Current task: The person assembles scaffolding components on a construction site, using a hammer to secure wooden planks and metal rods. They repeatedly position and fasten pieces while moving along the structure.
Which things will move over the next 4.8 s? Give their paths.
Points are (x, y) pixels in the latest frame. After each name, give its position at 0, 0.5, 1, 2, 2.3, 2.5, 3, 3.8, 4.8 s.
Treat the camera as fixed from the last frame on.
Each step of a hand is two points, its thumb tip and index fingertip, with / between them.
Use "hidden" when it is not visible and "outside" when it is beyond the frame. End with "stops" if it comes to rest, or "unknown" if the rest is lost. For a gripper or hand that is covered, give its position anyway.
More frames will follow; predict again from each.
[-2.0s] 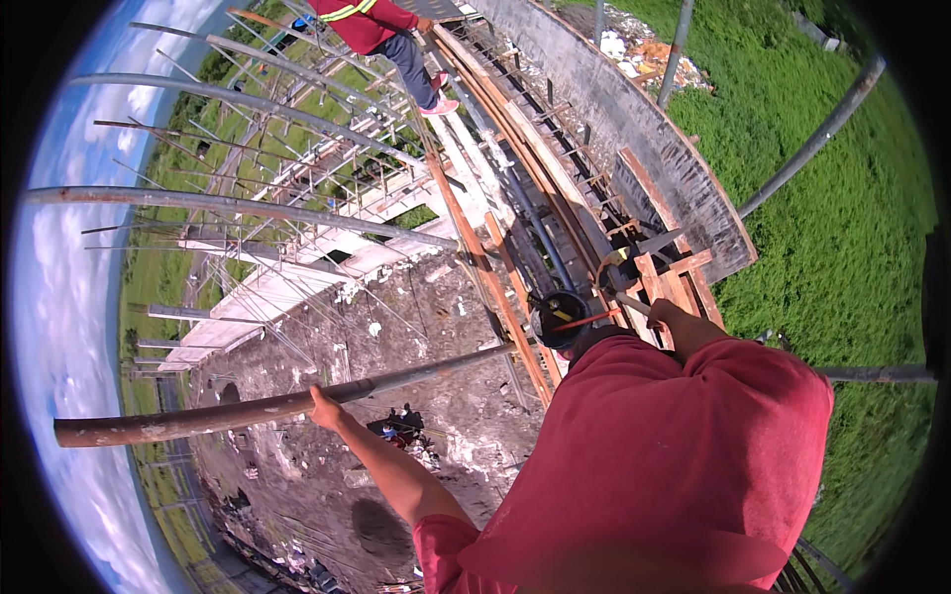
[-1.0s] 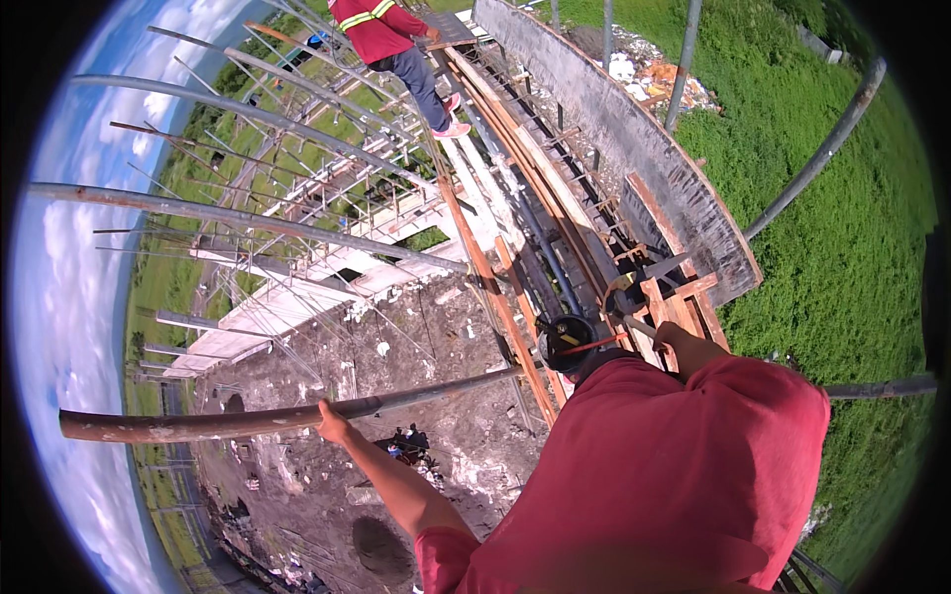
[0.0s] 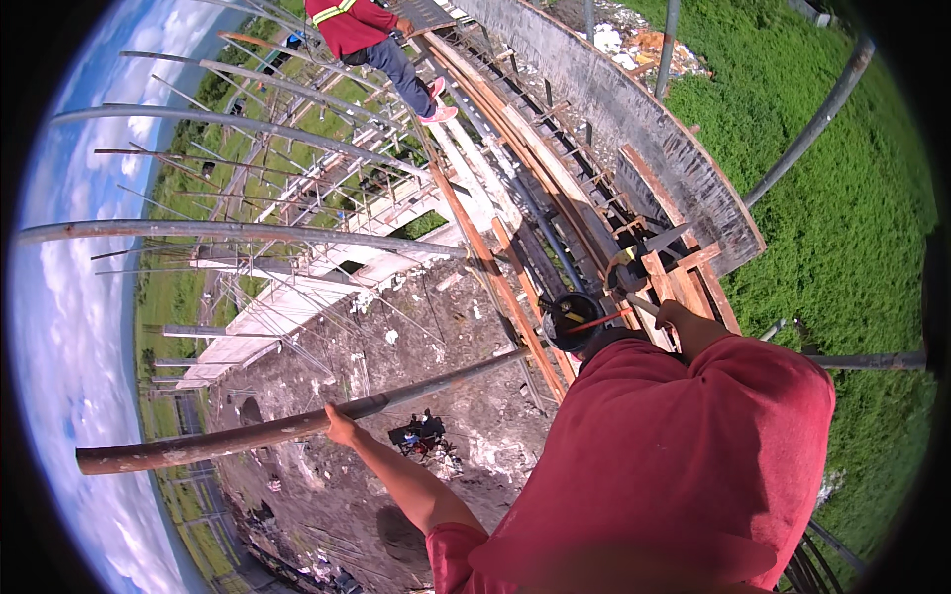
right hand: (655, 330)/(662, 323) (656, 331)/(661, 324) (655, 332)/(661, 327) (653, 334)/(661, 331) (653, 333)/(661, 329) (655, 332)/(662, 328) (673, 312)/(678, 310) (644, 323)/(651, 319) (649, 324)/(653, 319)

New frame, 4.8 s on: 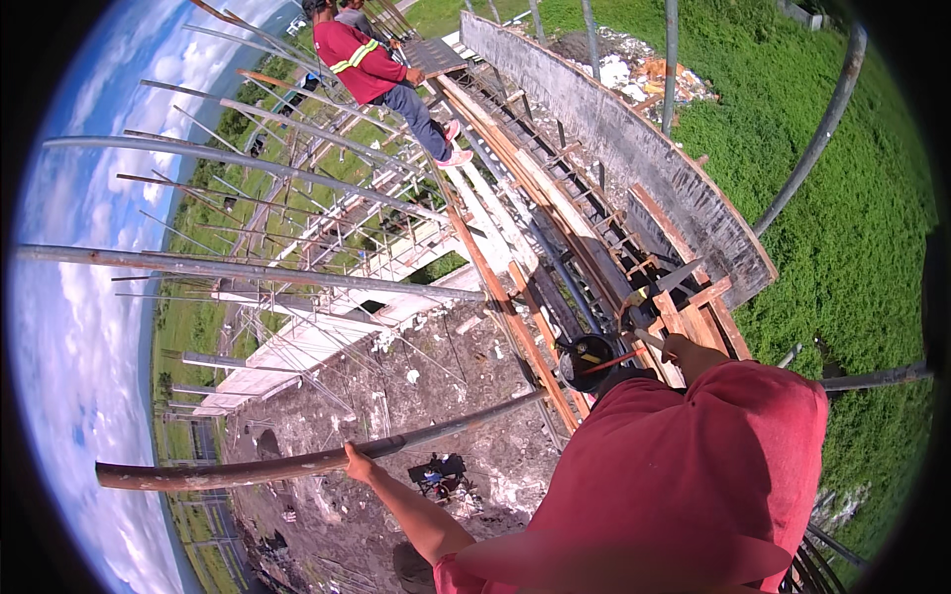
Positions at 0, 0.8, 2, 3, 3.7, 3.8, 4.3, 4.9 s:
claw hammer with wooden handle: (645, 336) (648, 338) (660, 326) (644, 328) (641, 315) (623, 319) (551, 357) (445, 467)
left hand: (344, 440)/(348, 445) (345, 440)/(349, 445) (355, 440)/(356, 450) (360, 435)/(359, 444) (360, 431)/(359, 439) (363, 431)/(362, 441) (538, 493)/(541, 497) (607, 512)/(610, 504)
right hand: (663, 363)/(667, 357) (664, 364)/(669, 359) (681, 352)/(687, 347) (661, 345)/(670, 336) (660, 326)/(664, 315) (647, 327)/(650, 317) (584, 348)/(579, 336) (469, 442)/(456, 439)

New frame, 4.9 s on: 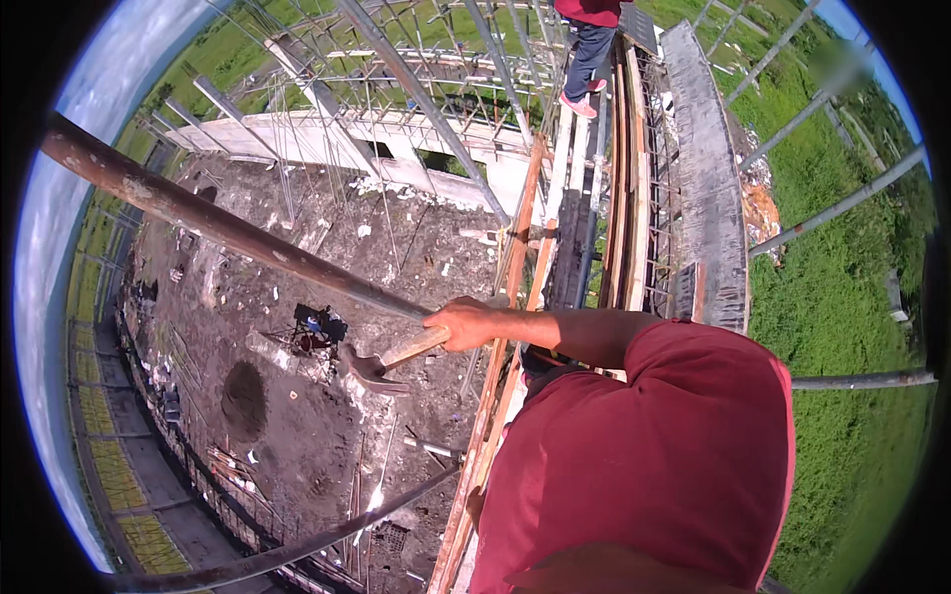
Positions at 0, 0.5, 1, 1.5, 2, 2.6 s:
claw hammer with wooden handle: (404, 353) (556, 344) (605, 349) (575, 348) (511, 332) (363, 282)
left hand: (476, 486)/(481, 480) (432, 431)/(435, 427) (445, 427)/(448, 424) (435, 446)/(433, 436) (457, 449)/(449, 442) (538, 501)/(536, 501)
right hand: (448, 347)/(436, 334) (591, 355)/(585, 347) (620, 374)/(623, 369) (603, 368)/(602, 363) (553, 340)/(542, 329) (394, 295)/(369, 277)

